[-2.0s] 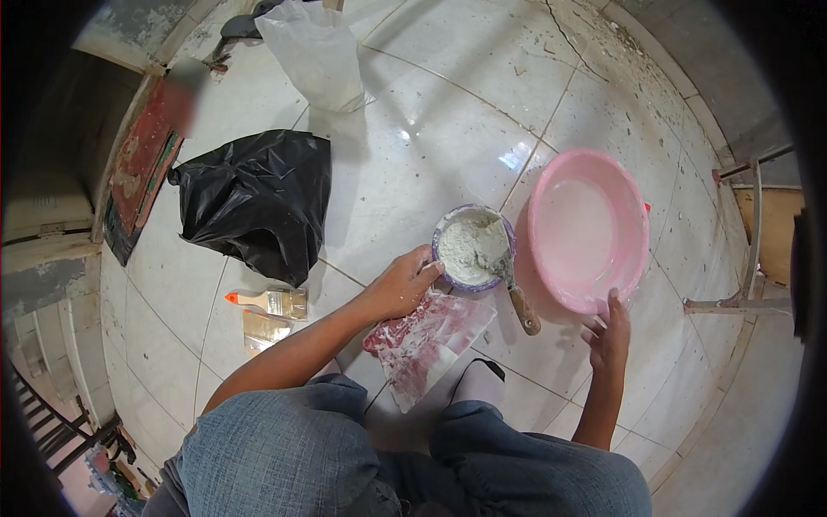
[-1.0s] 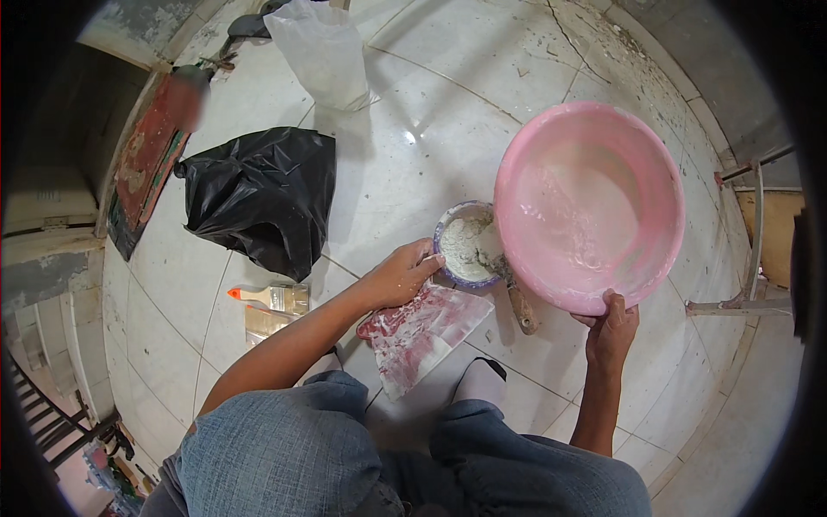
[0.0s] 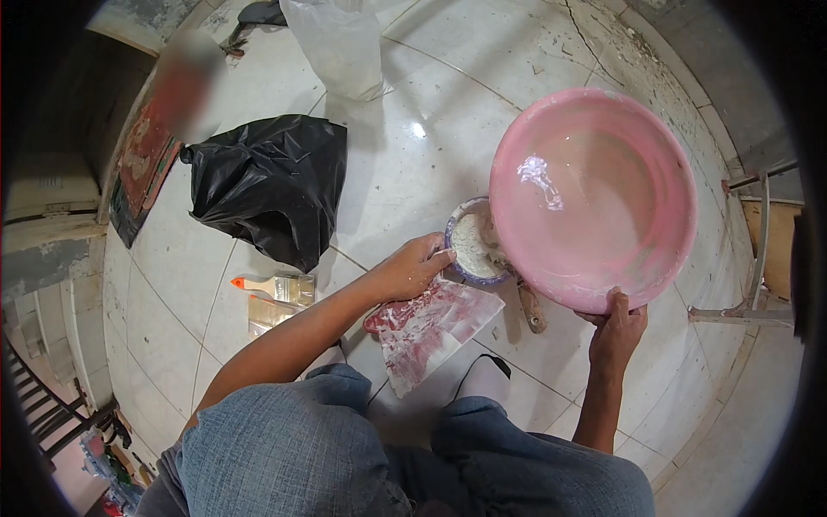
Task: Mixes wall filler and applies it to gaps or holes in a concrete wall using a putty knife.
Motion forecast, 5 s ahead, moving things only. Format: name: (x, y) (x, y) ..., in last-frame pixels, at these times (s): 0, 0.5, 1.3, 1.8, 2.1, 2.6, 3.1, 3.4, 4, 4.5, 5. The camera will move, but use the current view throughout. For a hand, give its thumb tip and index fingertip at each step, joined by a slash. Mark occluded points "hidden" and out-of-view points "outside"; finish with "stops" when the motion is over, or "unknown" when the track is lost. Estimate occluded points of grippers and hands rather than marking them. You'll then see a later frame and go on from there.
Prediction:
wooden-handled putty knife: (526, 295) (526, 295) (527, 276) (518, 239) (521, 267) (500, 272) (501, 273) (528, 261) (520, 266) (523, 266) (525, 259)
wide red plastic scraper: (429, 328) (415, 321) (428, 330) (440, 329) (454, 334) (443, 344) (439, 342) (438, 344) (438, 341) (433, 338) (441, 339)
left hand: (453, 253)/(458, 252) (447, 252)/(439, 255) (453, 257)/(458, 257) (456, 257)/(460, 255) (456, 259)/(461, 254) (461, 266)/(466, 264) stops
right hand: (618, 287)/(615, 278) (614, 280)/(609, 269) (546, 291)/(548, 278) (554, 276)/(533, 245) (532, 303)/(532, 274) (513, 301)/(512, 274) (516, 297)/(513, 271) (541, 292)/(539, 263) (525, 294)/(526, 268) (531, 290)/(528, 264) (537, 290)/(534, 264)

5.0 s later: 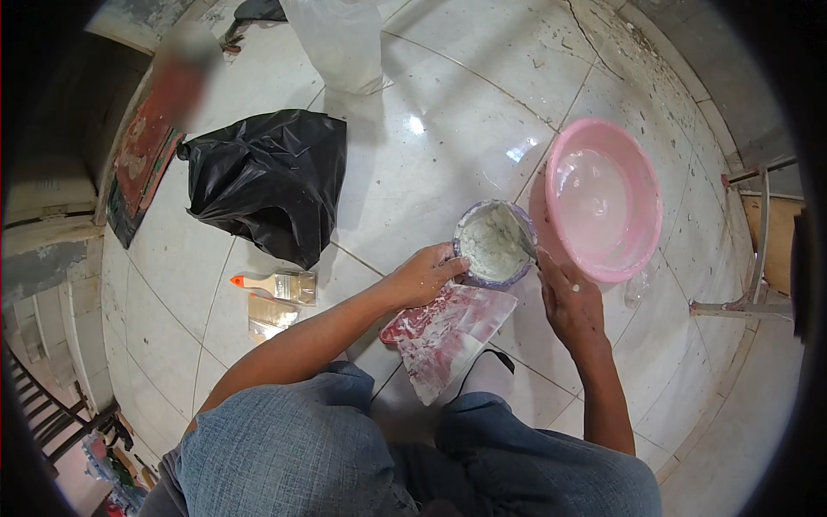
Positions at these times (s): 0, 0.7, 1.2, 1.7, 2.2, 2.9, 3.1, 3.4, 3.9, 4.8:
wooden-handled putty knife: (532, 253) (527, 267) (534, 269) (521, 263) (516, 268) (528, 265) (519, 260) (523, 267) (524, 272) (510, 263)
wide red plastic scraper: (446, 335) (465, 337) (457, 341) (453, 341) stops
right hand: (543, 284)/(539, 258) (550, 299)/(542, 267) (544, 296)/(541, 271) (544, 296)/(534, 271) (540, 295)/(534, 271) (540, 291)/(538, 265) (529, 280)/(528, 255) (536, 290)/(531, 263) (538, 296)/(533, 275) (524, 286)/(520, 262)

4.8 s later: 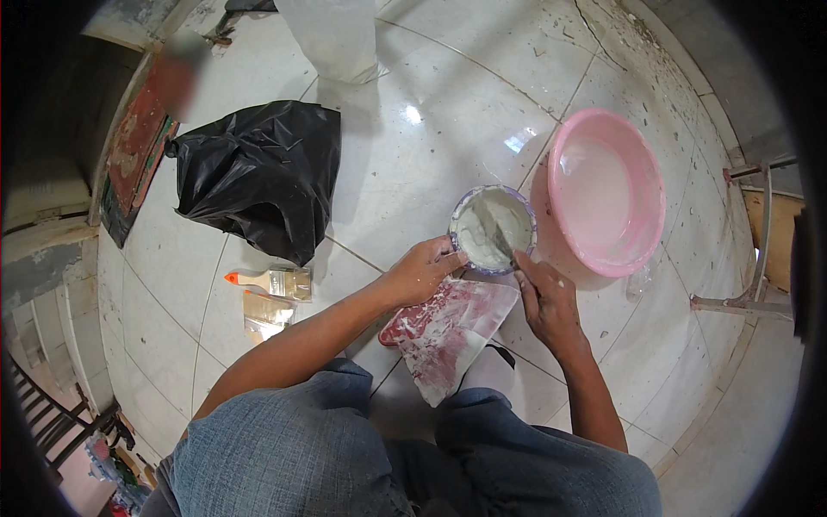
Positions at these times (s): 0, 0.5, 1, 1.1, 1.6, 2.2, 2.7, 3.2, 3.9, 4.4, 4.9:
wooden-handled putty knife: (509, 256) (518, 262) (526, 260) (527, 251) (528, 261) (548, 314) hidden hidden hidden hidden hidden
wide red plastic scraper: (447, 332) (441, 332) (434, 332) (444, 321) (437, 311) hidden hidden hidden hidden hidden hidden
left hand: (465, 255)/(471, 252) (465, 256)/(468, 254) (463, 255)/(462, 259) (463, 245)/(458, 253) (448, 229)/(439, 232) unknown
right hand: (523, 280)/(519, 255) (534, 278)/(529, 259) (540, 281)/(538, 258) (541, 284)/(539, 257) (552, 288)/(551, 256) unknown

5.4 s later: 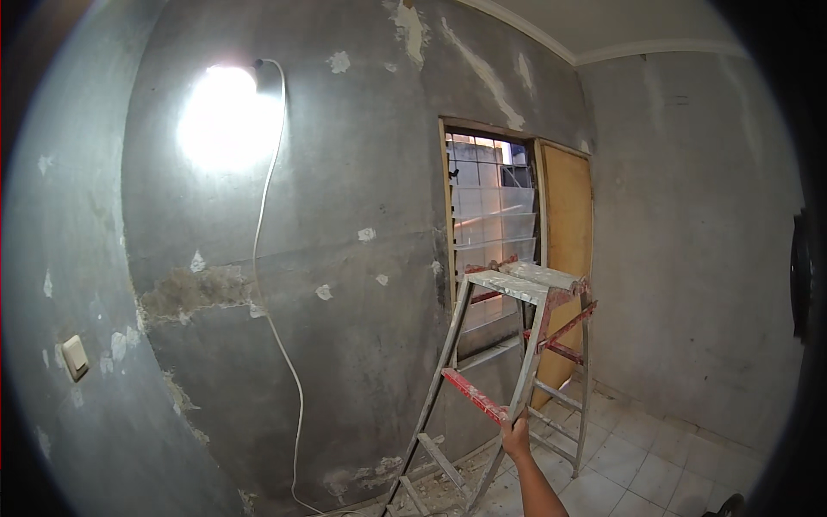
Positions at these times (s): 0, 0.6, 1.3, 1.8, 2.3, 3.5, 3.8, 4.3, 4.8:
small purple bowl of filler: hidden (311, 508) (349, 478) (360, 456) (369, 393) (448, 296) (450, 300) (513, 338) (512, 361)
wide red plastic scraper: hidden outside (332, 516) (342, 469) (345, 381) (421, 260) (425, 251) (474, 280) (480, 291)
left hand: outside outside/(294, 515) (328, 477)/(337, 475) (342, 439)/(351, 440) (350, 357)/(359, 359) (432, 247)/(437, 254) (434, 244)/(441, 251) (484, 272)/(486, 280) (489, 290)/(484, 299)
right hand: (502, 415)/(508, 408) (507, 417)/(515, 404) (510, 419)/(519, 409) (575, 319)/(590, 295) (580, 293)/(564, 315) (556, 284)/(544, 317) (554, 274)/(556, 277) (557, 281)/(562, 295) (552, 289)/(554, 300)

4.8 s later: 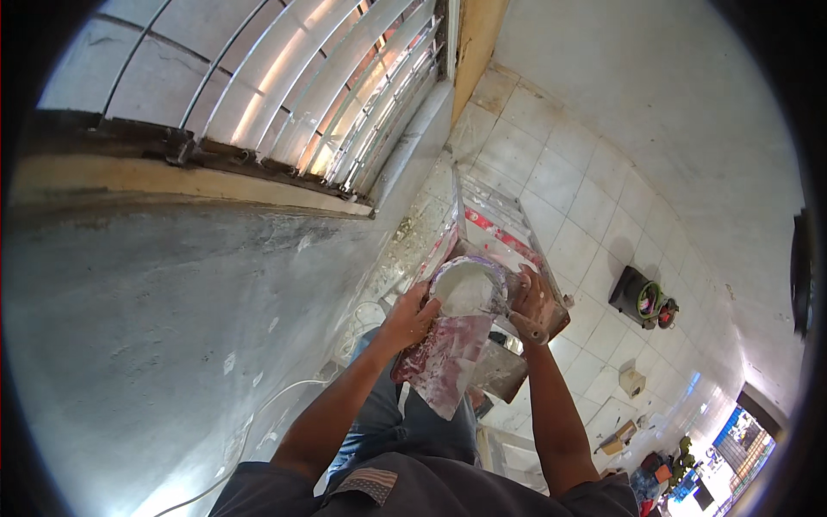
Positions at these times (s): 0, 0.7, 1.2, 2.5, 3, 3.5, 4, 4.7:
small purple bowl of filler: (468, 291) (501, 267) stops
wide red plastic scraper: (442, 359) (392, 330) hidden (107, 396) (93, 394) (118, 307) (53, 309) (65, 319)
left hand: (438, 301)/(429, 295) (352, 290)/(359, 310) (294, 342)/(316, 334) (71, 400)/(68, 377) (61, 398)/(57, 372) (41, 360)/(40, 336) (36, 301)/(40, 276) (39, 335)/(44, 303)
right hand: (527, 275)/(524, 266) (517, 274)/(520, 263) (517, 295)/(514, 269) (580, 280)/(575, 282) (581, 279)/(576, 275) (553, 312)/(541, 306) (532, 289)/(533, 282) (536, 291)/(534, 286)

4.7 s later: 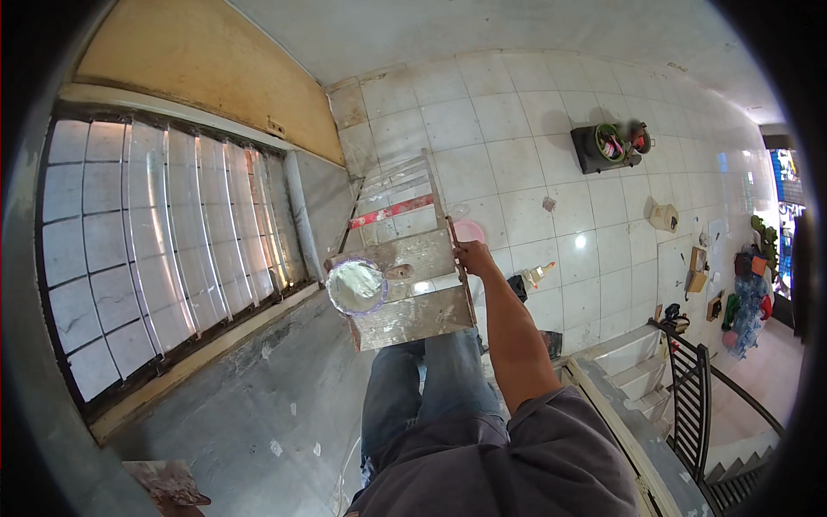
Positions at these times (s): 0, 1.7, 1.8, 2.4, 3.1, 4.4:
wide red plastic scraper: (168, 483) (326, 308) (325, 307) (314, 323) (324, 310) (294, 317)
left hand: (155, 497)/(151, 482) (334, 338)/(340, 330) (332, 337)/(338, 328) (323, 339)/(321, 329) (339, 332)/(337, 320) (309, 323)/(303, 311)
right hand: (455, 250)/(454, 248) (479, 260)/(480, 257) (479, 257)/(479, 254) (467, 255)/(469, 248) (477, 252)/(481, 241) (465, 302)/(455, 269)

